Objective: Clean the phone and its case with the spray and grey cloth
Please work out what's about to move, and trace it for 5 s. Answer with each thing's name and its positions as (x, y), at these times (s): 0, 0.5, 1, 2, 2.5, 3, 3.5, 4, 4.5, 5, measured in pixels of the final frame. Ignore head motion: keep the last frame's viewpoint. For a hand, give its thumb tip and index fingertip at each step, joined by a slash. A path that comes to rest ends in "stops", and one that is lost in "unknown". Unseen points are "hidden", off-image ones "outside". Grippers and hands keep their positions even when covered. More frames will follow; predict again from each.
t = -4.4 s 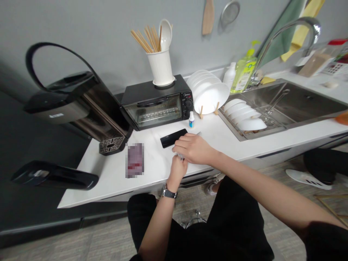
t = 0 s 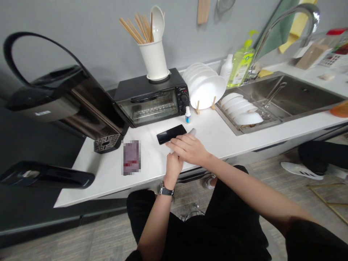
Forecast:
grey cleaning cloth: (191, 133) (183, 139) (191, 133) (194, 136) (181, 136) (176, 141) (184, 144) (207, 146) (234, 130) (185, 150)
dark translucent phone case: hidden (183, 148) hidden hidden (183, 146) (182, 151) (184, 148) (188, 147) (190, 151) (190, 151)
left hand: (180, 152)/(184, 150) (181, 150)/(184, 153) (180, 153)/(183, 156) (180, 152)/(183, 151) (181, 151)/(184, 152) (180, 150)/(183, 147) (182, 151)/(185, 153) (175, 158)/(179, 147) (184, 157)/(176, 141) (178, 160)/(172, 140)
right hand: (175, 148)/(166, 145) (173, 143)/(188, 138) (171, 145)/(171, 147) (172, 145)/(170, 147) (173, 144)/(178, 131) (171, 142)/(179, 141) (175, 148)/(178, 142) (210, 135)/(205, 136) (239, 127)/(228, 125) (171, 166)/(175, 148)

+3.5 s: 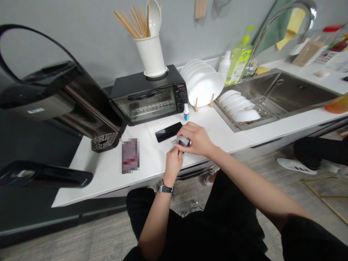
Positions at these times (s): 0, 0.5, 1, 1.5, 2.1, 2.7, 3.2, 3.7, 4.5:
grey cleaning cloth: (183, 141) (205, 143) (231, 126) (184, 147) (205, 148) (197, 142) (180, 150) (200, 144) (194, 141)
dark translucent phone case: (182, 145) (186, 144) (189, 148) (188, 149) (185, 148) (182, 148) (188, 146) (185, 147) (182, 149)
left hand: (180, 149)/(184, 150) (173, 155)/(177, 144) (183, 154)/(175, 139) (176, 158)/(170, 138) (181, 158)/(173, 138) (180, 157)/(171, 136) (174, 156)/(163, 136) (181, 158)/(167, 135) (181, 159)/(169, 136)
right hand: (174, 145)/(177, 139) (208, 132)/(204, 133) (237, 123)/(226, 121) (170, 163)/(174, 146) (195, 160)/(190, 149) (179, 150)/(185, 136) (172, 163)/(165, 154) (195, 154)/(190, 143) (182, 145)/(189, 132)

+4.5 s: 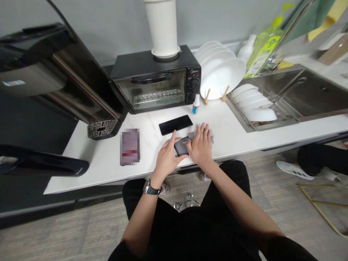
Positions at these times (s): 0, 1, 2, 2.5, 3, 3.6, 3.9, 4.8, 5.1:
grey cleaning cloth: (202, 138) (206, 145) (185, 145) (209, 144) (201, 139) (185, 148) (196, 150) (183, 141) (190, 150)
dark translucent phone case: (188, 145) (192, 143) stops
left hand: (186, 156)/(176, 129) (186, 156)/(176, 129) (177, 154)/(175, 131) (185, 156)/(178, 130) (183, 154)/(180, 132) (181, 155)/(177, 132) (183, 156)/(179, 132) (175, 152)/(176, 131) (179, 155)/(176, 131)
right hand: (188, 141)/(197, 127) (200, 158)/(197, 143) (180, 161)/(174, 149) (206, 156)/(201, 140) (186, 150)/(190, 134) (187, 163)/(177, 152) (201, 161)/(193, 148) (176, 155)/(174, 140) (184, 167)/(180, 151)

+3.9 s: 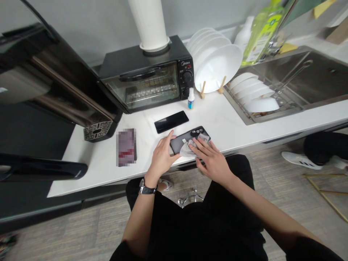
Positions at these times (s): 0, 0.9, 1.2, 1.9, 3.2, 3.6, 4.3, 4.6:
grey cleaning cloth: (193, 147) (179, 138) (186, 147) (203, 132) (198, 138) (196, 132) (180, 148) (192, 147)
left hand: (181, 153)/(174, 130) (172, 150)/(170, 129) (176, 153)/(171, 128) (182, 154)/(174, 128) (182, 154)/(171, 128) (182, 154)/(173, 129) (178, 152)/(170, 128) (182, 155)/(172, 128)
right hand: (198, 158)/(189, 145) (172, 153)/(170, 138) (181, 165)/(176, 149) (198, 139)/(197, 126) (205, 146)/(196, 133) (193, 136)/(189, 130) (181, 162)/(174, 150) (198, 154)/(191, 144)

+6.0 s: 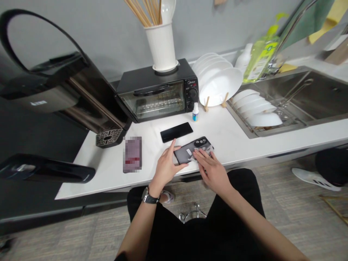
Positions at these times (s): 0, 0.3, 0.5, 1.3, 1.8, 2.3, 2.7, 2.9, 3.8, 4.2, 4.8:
grey cleaning cloth: (203, 152) (206, 148) (209, 143) (182, 148) (197, 156) (206, 141) (198, 141) (184, 145) (198, 140) (202, 138) (189, 147)
left hand: (186, 165)/(176, 138) (186, 165)/(177, 139) (187, 164)/(177, 139) (179, 162)/(175, 139) (187, 165)/(177, 138) (187, 164)/(180, 139) (186, 164)/(180, 140) (182, 161)/(177, 140) (187, 164)/(179, 140) stops
right hand: (201, 165)/(191, 153) (206, 152)/(202, 136) (203, 146)/(199, 133) (180, 161)/(177, 154) (196, 170)/(196, 161) (199, 153)/(206, 139) (189, 153)/(193, 141) (179, 160)/(181, 145) (202, 152)/(199, 140) (200, 152)/(196, 141) (197, 159)/(193, 146)

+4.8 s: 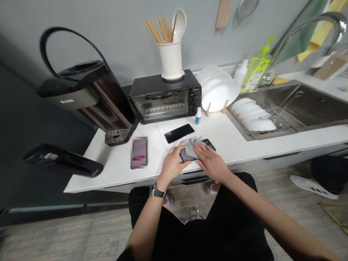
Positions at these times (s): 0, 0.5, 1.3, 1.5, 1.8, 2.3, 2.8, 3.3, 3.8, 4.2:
grey cleaning cloth: (192, 146) (220, 136) (221, 136) (221, 136) (221, 136) (221, 136) (221, 136) (221, 136) (219, 136) (225, 138)
dark translucent phone case: (197, 150) (198, 150) (191, 145) (191, 142) (194, 141) (197, 141) stops
phone with black screen and silver back: (179, 133) (179, 133) (179, 133) (181, 132) (180, 131) (189, 147) stops
left hand: (191, 161)/(185, 140) (180, 156)/(181, 155) (183, 152)/(179, 142) (179, 141)/(176, 131) (174, 136)/(175, 133) (187, 150)/(186, 150) (186, 163)/(181, 143) (187, 162)/(182, 144) (184, 162)/(179, 144) (183, 162)/(179, 145)
right hand: (200, 157)/(196, 145) (217, 145)/(213, 136) (201, 147)/(196, 144) (202, 146)/(198, 142) (202, 146)/(199, 141) (199, 135)/(196, 132) (198, 138)/(198, 133) (199, 151)/(193, 143) (220, 138)/(219, 139) (234, 129)/(221, 130)

